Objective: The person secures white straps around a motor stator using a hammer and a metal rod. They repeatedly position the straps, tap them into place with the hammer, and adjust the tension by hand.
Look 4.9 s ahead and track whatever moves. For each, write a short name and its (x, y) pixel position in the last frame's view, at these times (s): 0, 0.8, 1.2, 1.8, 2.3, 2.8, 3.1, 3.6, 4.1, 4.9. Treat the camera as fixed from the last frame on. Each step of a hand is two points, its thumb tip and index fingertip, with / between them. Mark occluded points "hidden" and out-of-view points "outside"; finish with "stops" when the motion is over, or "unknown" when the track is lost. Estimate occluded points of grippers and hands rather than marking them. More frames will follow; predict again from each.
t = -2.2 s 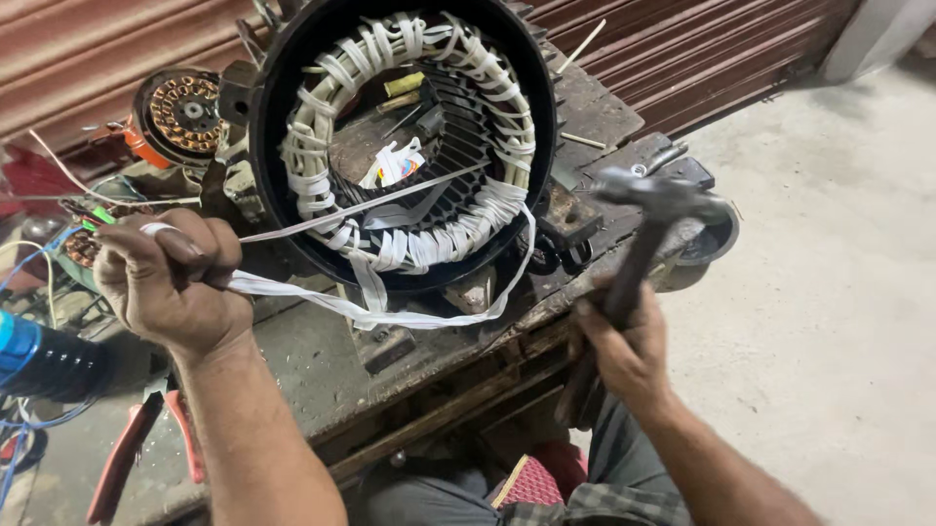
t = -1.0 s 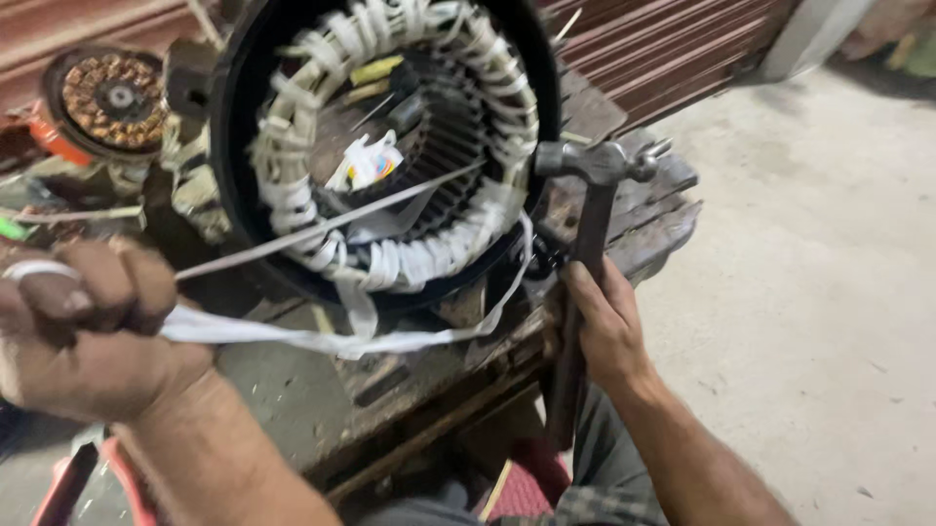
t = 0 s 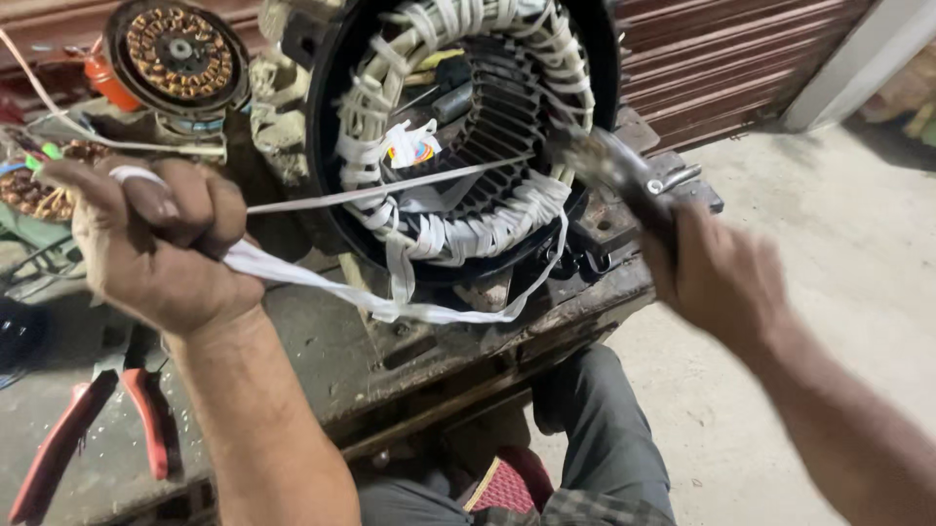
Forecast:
ball-peen hammer: (643, 197) (655, 162) (564, 156) (723, 179) (628, 170) (692, 209) stops
white binding strap: (322, 285) (600, 435) (608, 360) (597, 349) (630, 368) (650, 349) (720, 372) (674, 338) (678, 341) (648, 353)
left hand: (42, 200)/(153, 249) (887, 465)/(823, 455) (738, 400)/(711, 409) (699, 436)/(683, 433) (766, 503)/(728, 478) (763, 483)/(729, 459) (596, 310)/(613, 286) (514, 160)/(504, 164) (519, 159)/(519, 156) (548, 136)/(484, 172)
right hand: (638, 239)/(666, 231) (698, 214)/(666, 151) (634, 201)/(578, 155) (713, 206)/(737, 157) (640, 189)/(652, 190) (608, 246)/(607, 259) (679, 175)/(659, 197) (691, 181)/(670, 204) (701, 177)/(677, 202) (682, 189)/(660, 208)

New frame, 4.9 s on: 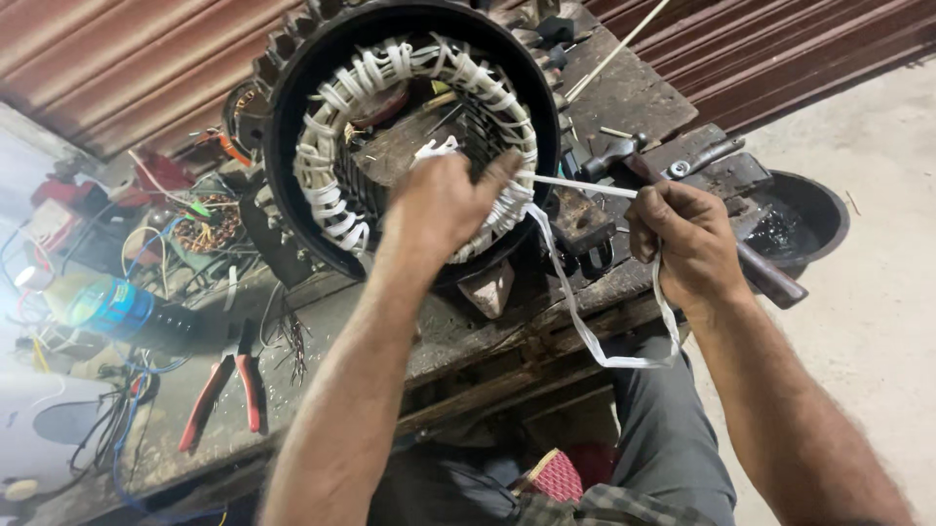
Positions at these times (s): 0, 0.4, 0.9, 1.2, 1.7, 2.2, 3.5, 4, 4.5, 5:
white binding strap: (622, 361) (617, 358) (616, 354) (616, 363) (599, 330) (443, 319) (475, 297) (475, 290) (488, 308) (512, 375)
left hand: (506, 160)/(463, 197) (491, 171)/(480, 185) (497, 169)/(509, 160) (481, 181)/(451, 185) (439, 143)/(469, 175) (419, 426)/(410, 386) (451, 178)/(460, 202) (452, 194)/(464, 221) (418, 367)/(446, 382) (499, 505)/(504, 502)
right hand: (649, 192)/(634, 214) (646, 202)/(633, 222) (643, 205)/(628, 225) (644, 205)/(636, 228) (639, 213)/(629, 232) (593, 287)/(594, 287) (630, 247)/(644, 259) (612, 256)/(578, 256) (541, 236)/(546, 213) (528, 215)/(546, 211)

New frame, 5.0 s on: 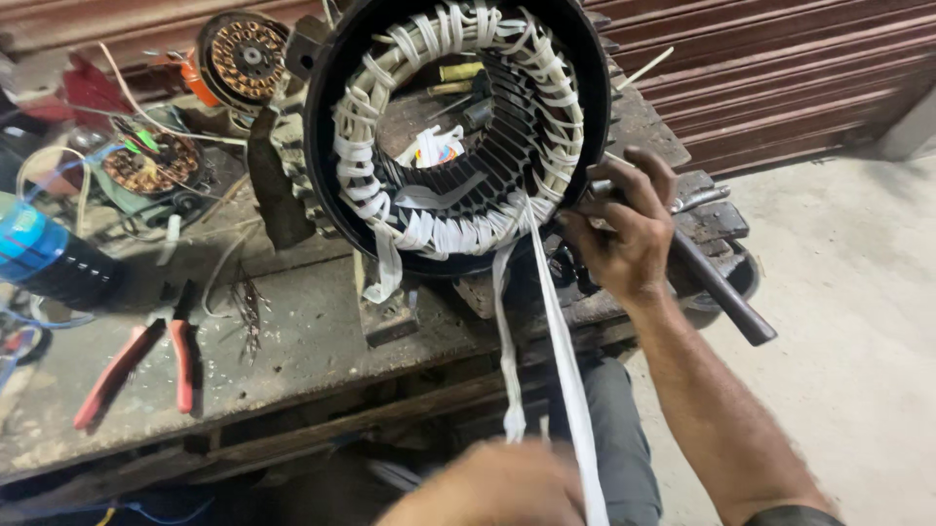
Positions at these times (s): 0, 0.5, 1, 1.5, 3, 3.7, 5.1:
ball-peen hammer: (682, 248) (682, 248) (664, 241) (689, 287) (616, 294) (639, 256) (632, 217)
white binding strap: (567, 373) (567, 374) (522, 272) (483, 279) (434, 217) (447, 228) (538, 301)
left hand: (557, 508)/(551, 506) (510, 287)/(539, 259) (423, 232)/(408, 246) (405, 233)/(396, 226) (414, 179)/(370, 212) (399, 197)/(359, 224) (660, 329)/(636, 339)
right hand: (559, 215)/(579, 213) (586, 363)/(588, 355) (663, 265)/(692, 243) (654, 343)/(661, 318) (580, 318)/(582, 306) (619, 285)/(608, 280) (655, 268)/(641, 212)

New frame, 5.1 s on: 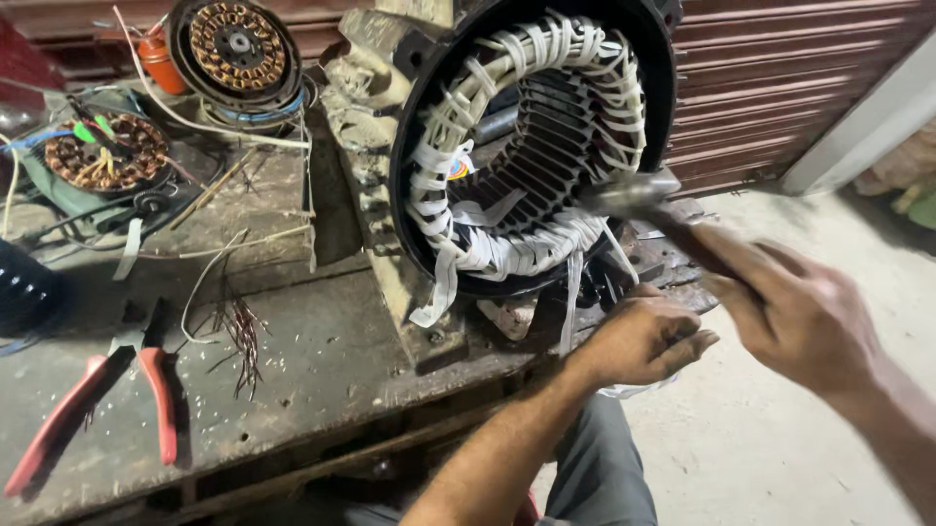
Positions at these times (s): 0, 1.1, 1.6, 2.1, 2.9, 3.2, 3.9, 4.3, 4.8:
ball-peen hammer: (687, 237) (714, 261) stops
white binding strap: (578, 314) (693, 372) (649, 369) (670, 370) (689, 356) (656, 357) (580, 312) (557, 323) (552, 335)
left hand: (711, 345)/(679, 353) (679, 373)/(703, 344) (561, 201)/(563, 194) (648, 256)/(621, 232) (697, 228)/(632, 222) (659, 228)/(587, 252) outside (492, 363)/(466, 342) (581, 231)/(611, 221)
right hand: (711, 287)/(704, 232) (655, 246)/(640, 260) (686, 218)/(666, 229) (682, 232)/(662, 241) (691, 234)/(676, 243) (695, 238)/(675, 249) (667, 251)/(657, 251) (644, 305)/(638, 303) (660, 289)/(651, 282)

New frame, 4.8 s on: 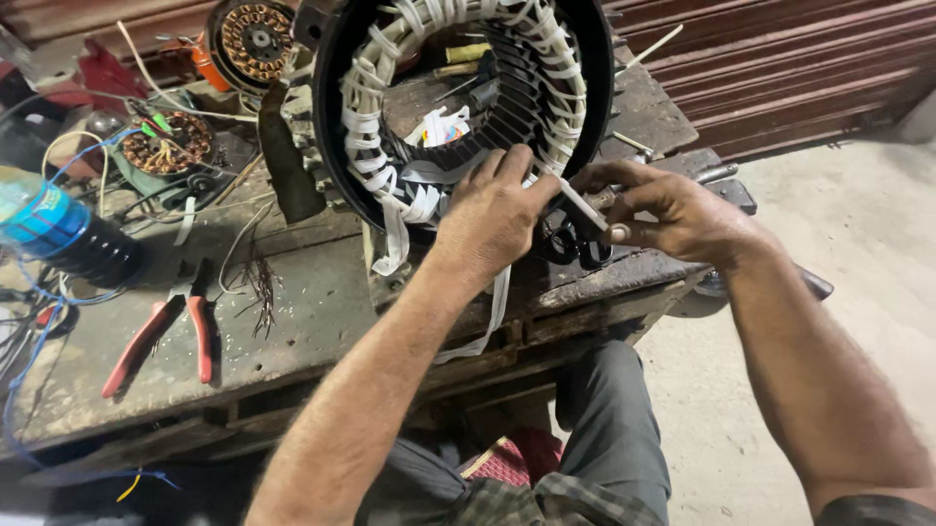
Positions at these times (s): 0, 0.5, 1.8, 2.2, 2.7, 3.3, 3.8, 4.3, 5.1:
ball-peen hammer: (709, 216) (709, 216) (709, 216) (709, 216) (709, 216) (702, 216) (696, 216) (624, 273) (584, 272)
white binding strap: (500, 292) (505, 280) (531, 298) (530, 280) (533, 249) (517, 249) (479, 264) (475, 257) (468, 251)
left hand: (524, 192)/(554, 181) (521, 199)/(501, 170) (535, 305)/(536, 321) (508, 236)/(513, 251) (585, 286)/(577, 295) (609, 306)/(600, 304) (436, 212)/(422, 209) (432, 217)/(423, 213) (425, 214)/(406, 215)
right hand: (607, 245)/(598, 239) (587, 267)/(588, 259) (559, 225)/(564, 203) (556, 220)/(566, 207) (558, 198)/(537, 186) (542, 165)/(506, 167) (667, 197)/(676, 190) (612, 270)/(608, 259) (609, 266)/(566, 256)

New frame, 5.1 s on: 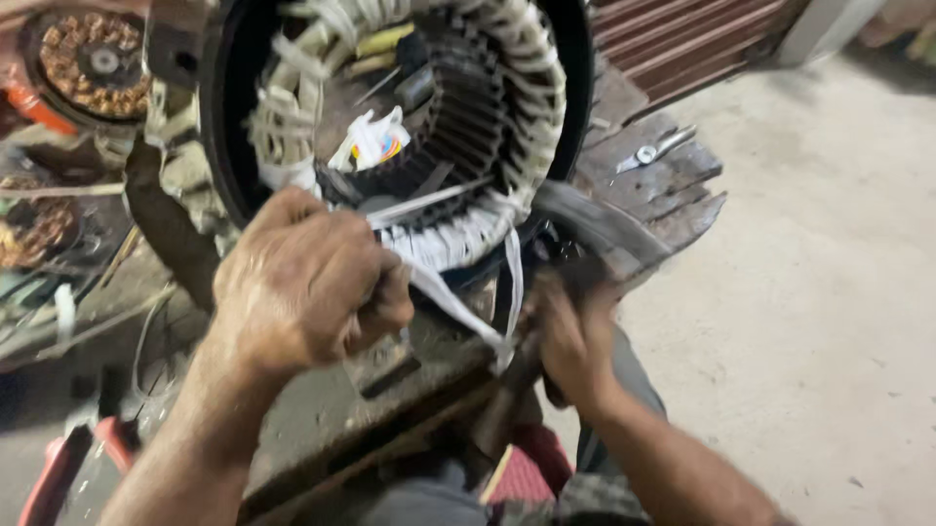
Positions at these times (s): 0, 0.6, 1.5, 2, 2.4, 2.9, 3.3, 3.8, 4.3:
ball-peen hammer: (570, 281) (596, 135) (571, 148) (668, 183) (689, 184) (689, 166) stops
white binding strap: (461, 310) (528, 291) (519, 284) (518, 280) (632, 328) (635, 363) (600, 332) (606, 324) (603, 346)
left hand: (391, 272)/(367, 281) (648, 300)/(637, 294) (607, 318)/(598, 304) (621, 350)/(607, 347) (678, 385)/(679, 371) (527, 218)/(516, 188) (469, 177)/(468, 165) (500, 202)/(436, 216) (523, 203)/(463, 214)
right hand: (598, 270)/(546, 265) (549, 152)/(576, 129) (540, 162)/(559, 143) (645, 188)/(659, 164) (624, 181)/(620, 172) (605, 166)/(588, 190) (592, 166)/(575, 185) (594, 172)/(579, 191) (592, 186)/(579, 202)

